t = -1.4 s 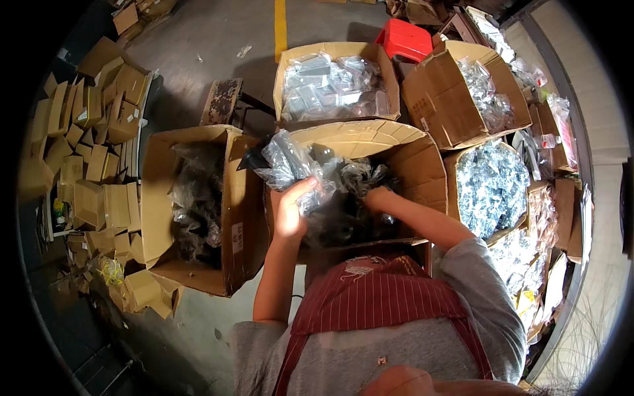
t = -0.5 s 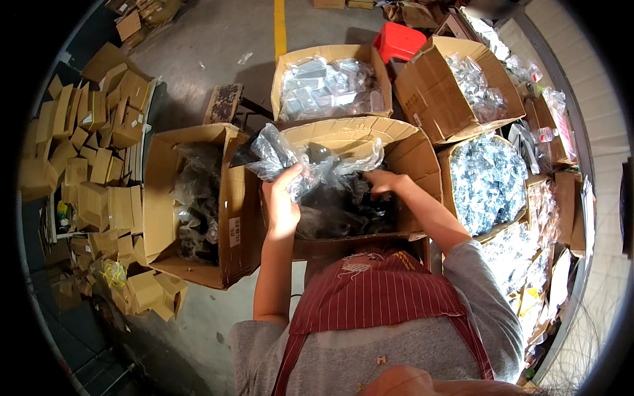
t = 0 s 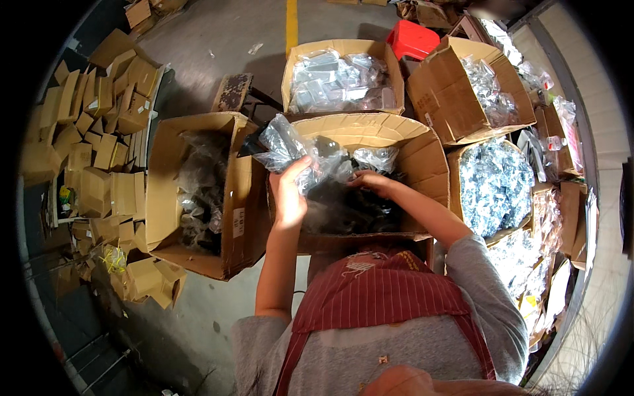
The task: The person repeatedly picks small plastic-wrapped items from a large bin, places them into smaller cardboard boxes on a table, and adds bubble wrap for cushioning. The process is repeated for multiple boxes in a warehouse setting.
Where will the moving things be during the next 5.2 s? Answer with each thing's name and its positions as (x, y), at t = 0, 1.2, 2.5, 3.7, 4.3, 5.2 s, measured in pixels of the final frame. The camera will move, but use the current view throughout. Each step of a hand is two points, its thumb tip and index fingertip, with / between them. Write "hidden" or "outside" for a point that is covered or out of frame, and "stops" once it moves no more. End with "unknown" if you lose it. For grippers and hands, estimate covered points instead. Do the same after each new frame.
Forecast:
bunch of bagged black brackets: (288, 153) (296, 153) (418, 372) (478, 366) (476, 358) (471, 355)
small cardboard tray: hidden hidden (472, 370) (472, 370) (471, 369) (463, 357)
left hand: (307, 160)/(307, 154) (304, 165)/(318, 160) (412, 378)/(417, 373) (476, 369)/(481, 358) (471, 365)/(477, 353) (470, 360)/(473, 350)
right hand: (349, 184)/(346, 184) (386, 166)/(372, 179) (403, 386)/(404, 384) outside (465, 395)/(465, 390) (459, 383)/(454, 378)

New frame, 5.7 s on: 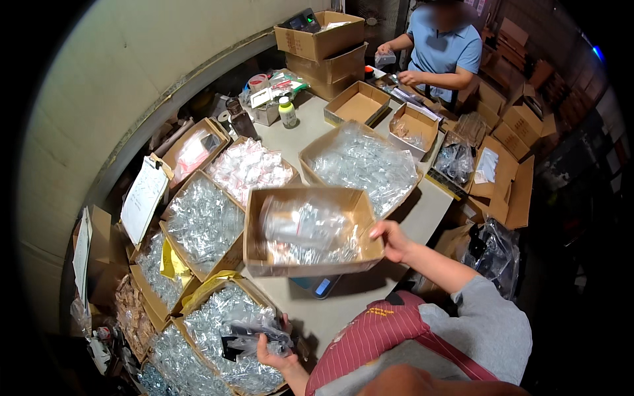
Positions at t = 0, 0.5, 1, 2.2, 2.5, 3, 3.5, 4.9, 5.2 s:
bunch of bagged black brackets: (256, 341) (250, 334) (247, 266) (361, 105) stops
small cardboard tray: (311, 230) (384, 75) (374, 69) (431, 145) (323, 228) (298, 246) stops
packet of copper-coloured parts: hidden hidden hidden hidden hidden hidden (136, 338) (283, 266) (283, 266)
left hand: (261, 336)/(260, 318) (253, 330)/(252, 318) (264, 284)/(252, 273) (285, 152)/(277, 143) (187, 240)/(178, 235) (147, 351)/(146, 347) (141, 332)/(133, 336) (191, 235)/(189, 226) (191, 225)/(192, 222)
right hand: (370, 228)/(356, 227) (396, 84)/(406, 81) (375, 90)/(383, 63) (479, 159)/(468, 148) (367, 199)/(354, 177) (340, 198)/(333, 205) (395, 235)/(391, 237) (386, 255)/(388, 252) (381, 256)/(381, 254)

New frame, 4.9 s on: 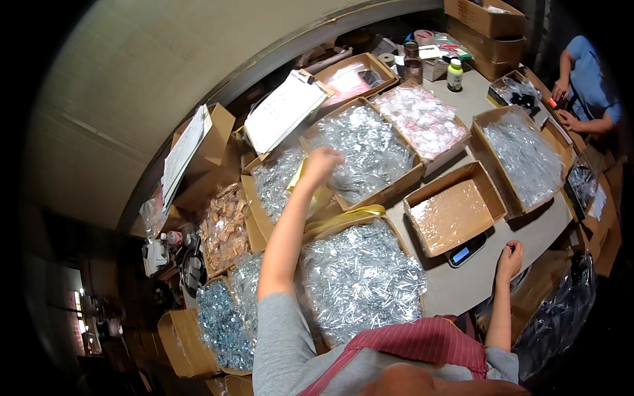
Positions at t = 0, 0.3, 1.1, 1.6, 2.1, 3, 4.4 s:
small packet of screws: hidden (337, 164) (434, 203) (461, 208) stops
left hand: (335, 159)/(335, 150) (337, 150)/(338, 147) (439, 182)/(440, 192) (447, 206)/(440, 210) (425, 148)/(412, 135) (479, 140)/(480, 134) (310, 256)/(305, 254)
right hand: (509, 247)/(511, 245) (506, 246)/(507, 245) (501, 243)/(501, 242) (502, 243)/(500, 242) (536, 222)/(535, 219) (534, 222)/(535, 220) (531, 225)/(530, 220)

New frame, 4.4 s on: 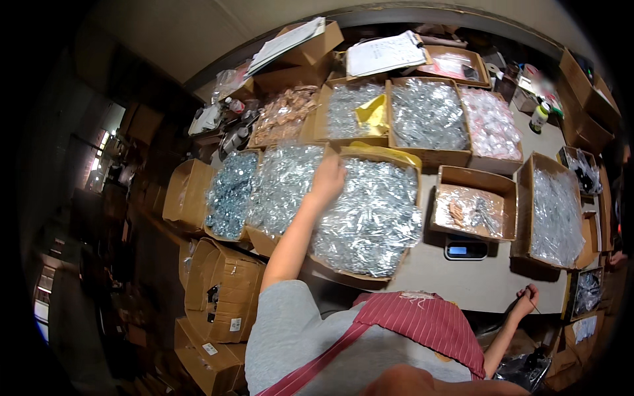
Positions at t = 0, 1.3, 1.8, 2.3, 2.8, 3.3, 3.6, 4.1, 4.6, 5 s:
bunch of silver hardware packets: hidden (290, 224) (291, 230) (320, 240) (336, 243) (318, 247) (281, 235) (352, 254) (416, 215) hidden
small clear hardware packet: hidden hidden hidden hidden hidden (177, 189) (211, 195) (375, 236) hidden hidden
left hand: (339, 170)/(336, 167) (246, 185)/(241, 182) (249, 194)/(251, 195) (263, 206)/(264, 207) (190, 195)/(189, 194) (170, 184)/(174, 183) (198, 200)/(203, 198) (345, 271)/(350, 261) (136, 323)/(136, 320) (120, 315)/(115, 307)
right hand: (526, 286)/(528, 281) (326, 210)/(323, 216) (331, 220)/(319, 211) (353, 227)/(336, 229) (369, 231)/(365, 231) (353, 233)/(357, 225) (317, 234)/(320, 224) (399, 237)/(388, 237) (438, 217)/(451, 199) (291, 230)/(298, 212)

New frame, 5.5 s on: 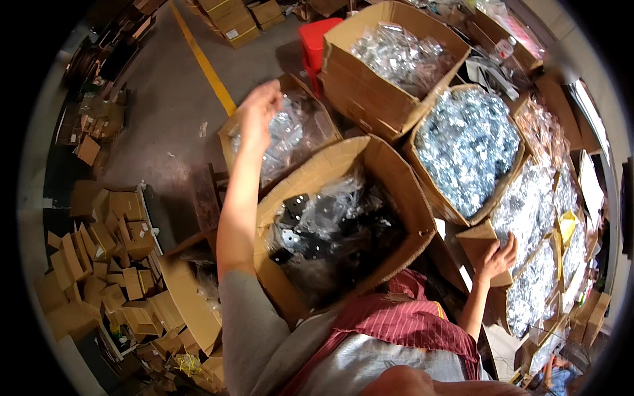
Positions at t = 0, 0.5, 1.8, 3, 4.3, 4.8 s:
bagged flat grey plate: hidden (247, 131) (515, 329) hidden hidden hidden
left hand: (273, 98)/(279, 94) (265, 149)/(258, 135) (497, 323)/(506, 307) (316, 209)/(309, 191) (360, 192)/(354, 179) (348, 192)/(345, 190)
right hand: (500, 242)/(512, 234) (496, 243)/(510, 235) (515, 337)/(518, 326) (486, 318)/(496, 315) (464, 319)/(486, 326) (461, 321)/(486, 326)

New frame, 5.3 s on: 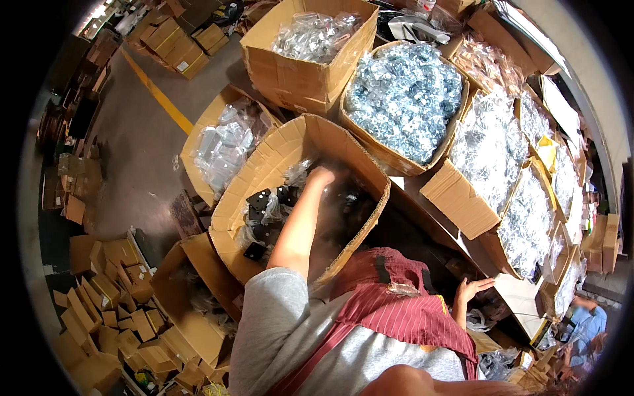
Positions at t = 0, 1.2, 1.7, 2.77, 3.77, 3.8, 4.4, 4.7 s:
small cardboard tray: (559, 252) (559, 252) (559, 252) (559, 252) (547, 247) (547, 247) (542, 247) (551, 248)
bunch of bagged black brackets: hidden (309, 188) (312, 185) (485, 323) (528, 275) (530, 274) (538, 248) (537, 251)
left hand: (348, 175)/(338, 166) (295, 180)/(315, 176) (281, 174)/(313, 157) (473, 324)/(481, 318) (532, 256)/(530, 275) (534, 253)/(533, 271) (544, 250)/(539, 226) (546, 250)/(538, 222)
right hand: (467, 277)/(494, 278) (464, 277)/(492, 278) (460, 253)/(459, 244) (494, 334)/(489, 318) (553, 277)/(548, 275) (554, 275)/(549, 273) (550, 267)/(552, 260) (557, 273)/(557, 266)

